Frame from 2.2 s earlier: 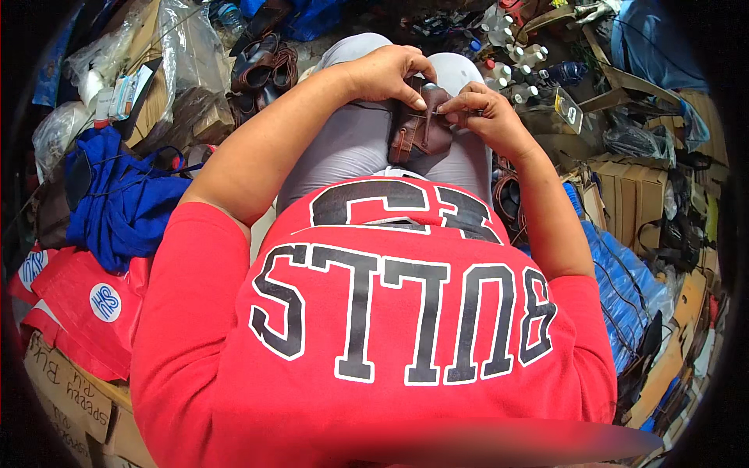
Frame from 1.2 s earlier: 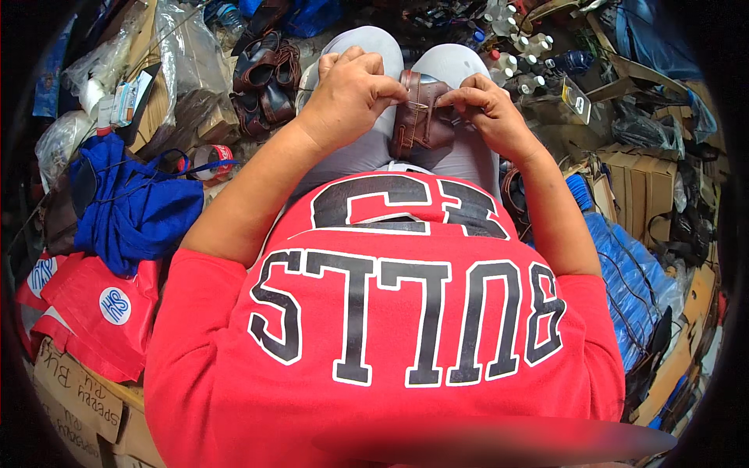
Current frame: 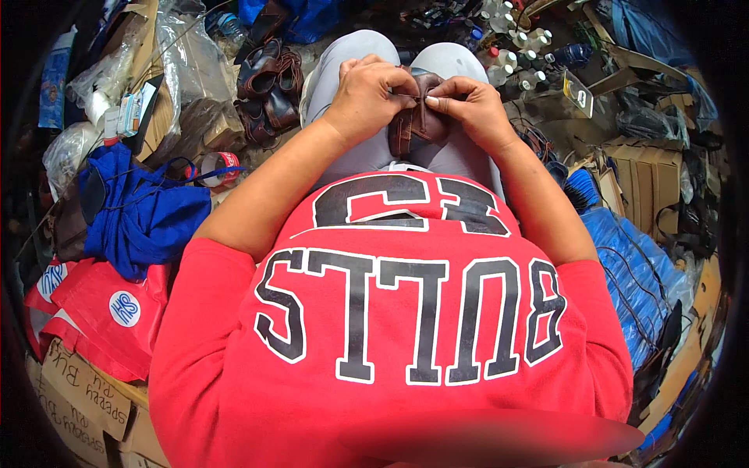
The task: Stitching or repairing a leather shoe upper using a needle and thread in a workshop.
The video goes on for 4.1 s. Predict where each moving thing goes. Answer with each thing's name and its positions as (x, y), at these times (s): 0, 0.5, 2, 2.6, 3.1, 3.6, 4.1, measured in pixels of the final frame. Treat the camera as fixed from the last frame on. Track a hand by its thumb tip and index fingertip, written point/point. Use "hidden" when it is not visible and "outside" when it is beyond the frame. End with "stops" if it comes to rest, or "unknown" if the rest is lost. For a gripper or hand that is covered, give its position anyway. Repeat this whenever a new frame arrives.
metal sewing needle: (417, 99) hidden (444, 113) (437, 103) (435, 102) (425, 105) (424, 105)
left hand: (409, 103)/(409, 95) (392, 104)/(406, 99) (396, 86)/(407, 60) (404, 93)/(414, 69) (414, 98)/(427, 73) (389, 84)/(408, 74) (391, 97)/(400, 94)
right hand: (429, 103)/(430, 96) (445, 106)/(441, 102) (463, 120)/(459, 110) (449, 110)/(445, 102) (450, 110)/(443, 101) (449, 119)/(440, 106) (465, 112)/(436, 101)

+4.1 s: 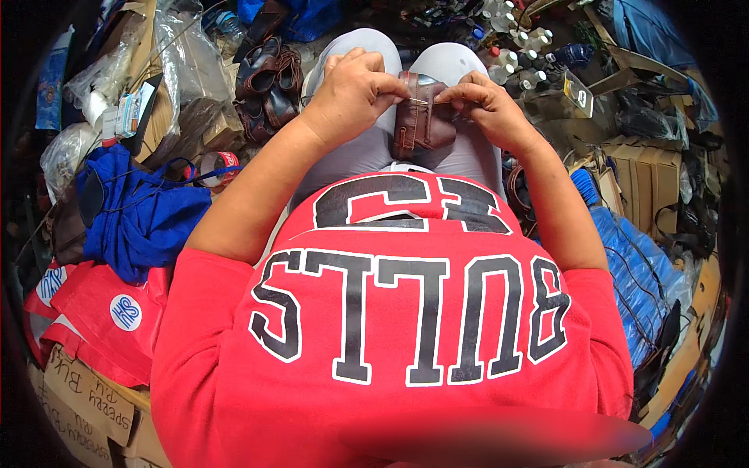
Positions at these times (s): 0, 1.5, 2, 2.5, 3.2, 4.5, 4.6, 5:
metal sewing needle: (415, 101) (408, 99) (461, 77) (516, 59) (447, 103) (428, 100) stops
metal sewing needle: (427, 105) (443, 102) hidden hidden hidden hidden hidden (411, 95)
dark thread: hidden (412, 106) (409, 103) (416, 96) (383, 102) (377, 95) hidden hidden
left hand: (395, 97)/(404, 94) (389, 100)/(392, 92) (336, 102)/(352, 97) (254, 14)/(270, 22) (405, 84)/(414, 63) (415, 89)/(426, 69) (410, 78)/(421, 63) (389, 93)/(401, 86)
right hand: (468, 113)/(440, 101) (454, 107)/(456, 104) (486, 110)/(483, 109) (552, 51)/(536, 51) (466, 111)/(463, 103) (440, 108)/(441, 100) (445, 114)/(441, 102) (469, 111)/(440, 98)

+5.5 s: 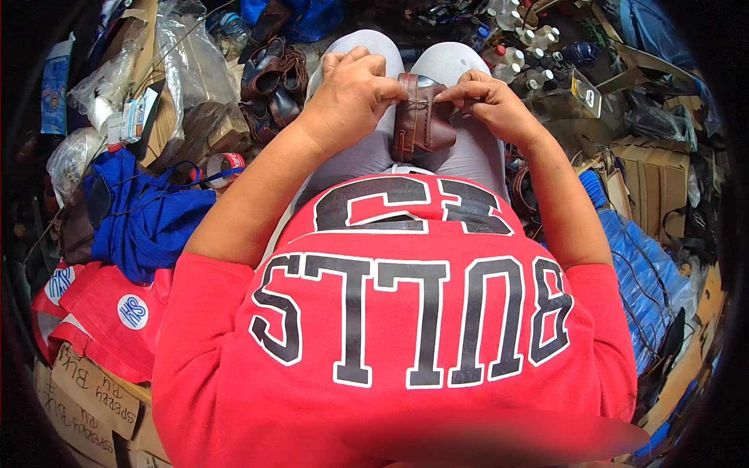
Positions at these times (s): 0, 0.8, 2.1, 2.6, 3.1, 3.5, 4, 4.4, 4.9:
brown leather shoe upper: (424, 119) (423, 119) (419, 121) (418, 117) (418, 117) (418, 117) (423, 134) stops
metal sewing needle: (426, 103) (436, 102) (410, 98) hidden hidden hidden hidden hidden hidden
metal sewing needle: (413, 99) (418, 101) (438, 99) hidden hidden hidden hidden hidden (452, 116)
dark thread: hidden hidden (415, 106) (409, 106) (402, 99) (407, 94) (376, 112) (471, 121) hidden
left hand: (392, 97)/(403, 96) (399, 99)/(416, 96) (397, 96)/(401, 90) (315, 111)/(320, 107) (300, 24)/(317, 25) (267, 53)/(271, 50) (407, 117)/(433, 91) (424, 111)/(436, 87) (426, 115)/(438, 88)
right hand: (469, 110)/(440, 100) (458, 113)/(438, 100) (451, 104)/(454, 98) (499, 108)/(498, 107) (489, 61)/(480, 79) (514, 111)/(519, 99) (452, 122)/(458, 109) (483, 117)/(467, 93) (467, 126)/(468, 121)

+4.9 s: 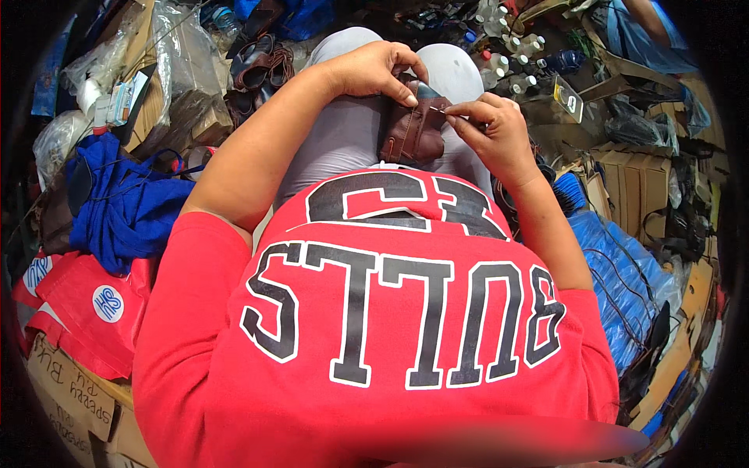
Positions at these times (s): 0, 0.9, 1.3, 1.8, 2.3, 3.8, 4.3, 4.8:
metal sewing needle: hidden hidden (380, 90) (403, 106) (407, 108) (393, 105) (452, 82) (504, 66)
metal sewing needle: (439, 111) (419, 107) (416, 109) (419, 109) (425, 110) (431, 104) (361, 72) (270, 47)
dark thread: hidden hidden hidden hidden hidden (408, 110) (453, 148) (400, 94)
left hand: (413, 109)/(426, 85) (404, 106)/(417, 81) (361, 96)/(386, 80) (377, 103)/(391, 99) (383, 110)/(399, 106) (378, 106)/(374, 102) (377, 110)/(391, 105) (246, 47)/(257, 49)
right hand: (454, 120)/(454, 116) (431, 114)/(431, 106) (449, 126)/(430, 112) (456, 114)/(428, 106) (446, 117)/(428, 107) (437, 110)/(442, 108) (438, 110)/(430, 108) (531, 60)/(522, 65)

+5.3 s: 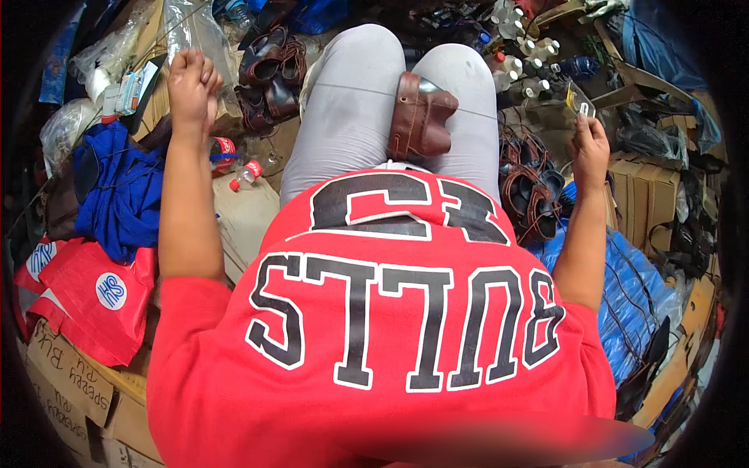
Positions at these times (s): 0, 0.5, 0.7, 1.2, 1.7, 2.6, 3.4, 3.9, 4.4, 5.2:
brown leather shoe upper: (421, 118) (418, 125) (418, 124) (419, 129) (419, 132) (420, 133) (420, 138) (419, 129) stops
metal sewing needle: (481, 87) (445, 103) (440, 101) (438, 101) (440, 103) (432, 110) (427, 115) (436, 115) (429, 113) (429, 112)
left hand: (203, 50)/(205, 57) (404, 92)/(419, 74) (406, 92)/(418, 77) (409, 97)/(423, 80) (410, 103)/(427, 82) (411, 111)/(426, 94) (415, 106)/(429, 92) (384, 102)/(393, 98) (392, 112)/(404, 103) (382, 122)/(401, 111)
right hand: (579, 119)/(575, 120) (462, 114)/(460, 106) (458, 111)/(457, 103) (457, 102)/(447, 96) (456, 108)/(447, 102) (444, 118)/(440, 109) (443, 122)/(441, 114) (463, 128)/(443, 113) (471, 115)/(442, 109) (464, 121)/(437, 112)

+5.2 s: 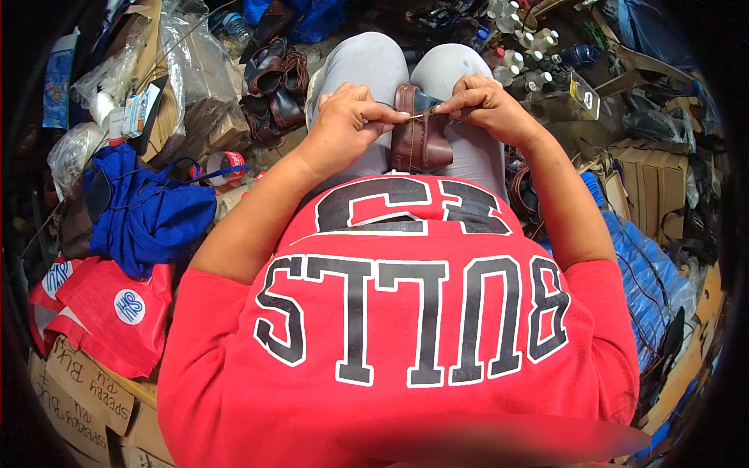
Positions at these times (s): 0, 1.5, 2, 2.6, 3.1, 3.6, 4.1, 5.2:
metal sewing needle: (432, 112) (448, 107) (440, 111) (435, 109) (436, 109) hidden hidden (339, 68)
metal sewing needle: (415, 117) (413, 112) (416, 116) (424, 112) (417, 112) hidden hidden (564, 59)
dark thread: hidden (416, 117) (418, 119) hidden hidden (471, 140) (383, 106) (421, 103)
left hand: (385, 125)/(403, 113) (397, 117)/(389, 112) (401, 122)/(396, 118) (416, 116)/(409, 111) (401, 114)/(398, 108) (398, 116)/(399, 107) (354, 75)/(348, 51) (288, 58)/(292, 60)
right hand: (467, 119)/(439, 112) (461, 111)/(463, 105) (450, 114)/(454, 109) (437, 116)/(444, 111) (446, 115)/(456, 115) (451, 108)/(449, 106) (456, 112)/(449, 111) (596, 58)/(580, 50)

